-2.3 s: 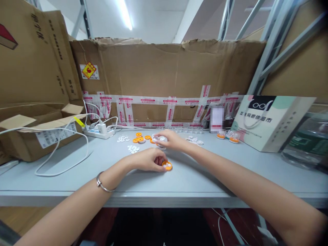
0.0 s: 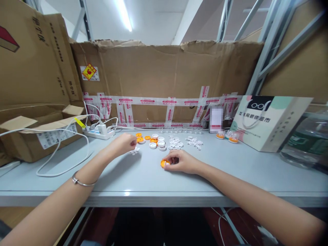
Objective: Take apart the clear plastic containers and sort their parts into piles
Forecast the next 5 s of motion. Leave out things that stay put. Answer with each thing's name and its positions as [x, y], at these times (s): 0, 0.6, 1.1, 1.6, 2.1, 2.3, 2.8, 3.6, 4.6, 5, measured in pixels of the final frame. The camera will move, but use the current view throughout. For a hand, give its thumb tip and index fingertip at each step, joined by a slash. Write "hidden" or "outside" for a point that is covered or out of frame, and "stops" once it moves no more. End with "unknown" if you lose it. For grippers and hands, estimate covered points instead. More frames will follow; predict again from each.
left hand: [134, 145]/[135, 148] [166, 167]/[164, 161] [167, 167]/[164, 163] [166, 167]/[164, 161] [154, 147]/[155, 148] [135, 146]/[136, 149] [157, 155]/[158, 157] [163, 162]/[159, 163] [113, 147]/[115, 150] [124, 146]/[122, 150]
right hand: [165, 168]/[162, 164] [165, 168]/[161, 162] [166, 163]/[166, 164] [166, 163]/[168, 164] [163, 149]/[162, 148] [166, 156]/[164, 151] [165, 168]/[162, 162] [164, 169]/[164, 166] [165, 170]/[163, 161] [164, 170]/[163, 162]

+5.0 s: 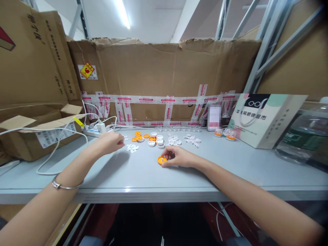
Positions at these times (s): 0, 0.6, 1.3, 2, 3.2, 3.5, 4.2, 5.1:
orange round cap: [162, 161] [162, 152] [135, 139] stops
orange round cap: [218, 135] [218, 135] [218, 135] [218, 135] [211, 154] [192, 165] [164, 162] [159, 160]
clear plastic dome: [218, 131] [218, 131] [218, 131] [218, 131] [212, 147] [193, 157] [164, 154] [162, 154]
white plastic lens holder: hidden hidden hidden hidden [211, 148] [192, 158] [163, 155] [161, 155]
left hand: [123, 144]/[121, 148] [158, 152]/[160, 154] [132, 137]/[133, 138] [165, 162]/[166, 162] [115, 139]/[117, 138] [114, 139]/[116, 138] [162, 165]/[158, 155] [163, 166]/[160, 161]
right hand: [162, 167]/[162, 159] [161, 156]/[160, 149] [163, 164]/[162, 160] [170, 148]/[170, 149] [208, 150]/[208, 148] [192, 163]/[189, 158] [157, 160]/[165, 154] [162, 160]/[157, 155]

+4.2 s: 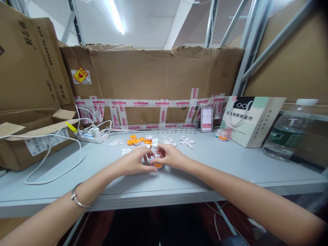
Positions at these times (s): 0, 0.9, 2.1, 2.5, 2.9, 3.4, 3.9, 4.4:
white plastic lens holder: [157, 158] [156, 158] [155, 158] [156, 158] [155, 159] [154, 143] [154, 144] [157, 144]
left hand: [156, 168]/[153, 158] [158, 169]/[155, 164] [159, 169]/[155, 164] [159, 169]/[156, 163] [157, 169]/[154, 165] [158, 170]/[157, 163] [156, 148]/[158, 140] [156, 144]/[158, 144]
right hand: [151, 164]/[160, 156] [156, 163]/[152, 158] unknown

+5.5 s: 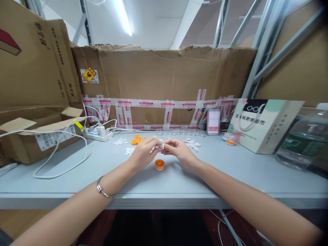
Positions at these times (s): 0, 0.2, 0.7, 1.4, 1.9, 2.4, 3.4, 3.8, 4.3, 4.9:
white plastic lens holder: [160, 146] [161, 143] [183, 132] [162, 143] [161, 144] [163, 144] [165, 140] [180, 133] hidden hidden
left hand: [161, 147]/[164, 145] [162, 145]/[163, 142] [153, 137]/[156, 133] [161, 144]/[161, 143] [160, 145]/[163, 143] [157, 145]/[164, 142] [159, 144]/[161, 139] [132, 121]/[117, 105] [158, 162]/[160, 146] [157, 171]/[159, 163]
right hand: [162, 144]/[161, 145] [162, 141]/[161, 145] [183, 131]/[185, 131] [166, 141]/[163, 143] [162, 143]/[157, 143] [164, 142]/[158, 142] [166, 138]/[165, 140] [178, 134]/[179, 136] [184, 137]/[193, 141] [159, 173]/[163, 163]

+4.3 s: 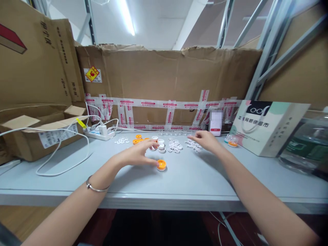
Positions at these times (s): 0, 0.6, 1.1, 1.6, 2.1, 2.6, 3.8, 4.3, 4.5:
orange round cap: [161, 165] [162, 164] [166, 150] [158, 149] [154, 151] hidden [155, 152] stops
left hand: [160, 162]/[162, 147] [159, 172]/[161, 164] [160, 168]/[162, 158] [158, 152]/[158, 152] [157, 153]/[159, 153] [160, 168]/[157, 168] [156, 162]/[157, 160] [167, 174]/[161, 167] [165, 171]/[161, 165]
right hand: [187, 138]/[195, 143] [161, 174]/[165, 164] [166, 155]/[162, 148] [165, 150]/[163, 144] [164, 177]/[161, 163] [162, 174]/[163, 166] [163, 166]/[164, 161] [166, 170]/[166, 168] [165, 170]/[163, 169]

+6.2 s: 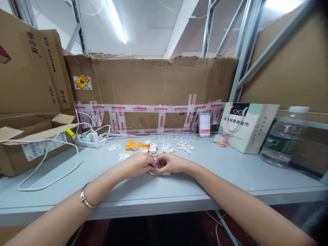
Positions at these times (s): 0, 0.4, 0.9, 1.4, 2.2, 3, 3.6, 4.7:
white round base: [153, 170] [155, 169] [154, 170] [154, 167] [153, 170] [154, 169] [153, 149] hidden
left hand: [154, 169]/[154, 172] [153, 168]/[150, 170] [151, 163]/[148, 166] [105, 159]/[104, 162] [134, 154]/[135, 156] [134, 141]/[135, 143] [152, 151]/[155, 150] [111, 150]/[109, 149]
right hand: [156, 176]/[156, 171] [155, 175]/[157, 170] [155, 175]/[156, 170] [155, 172]/[154, 164] [155, 167]/[152, 157] [154, 171]/[154, 171] [153, 154]/[156, 155] [225, 122]/[236, 114]

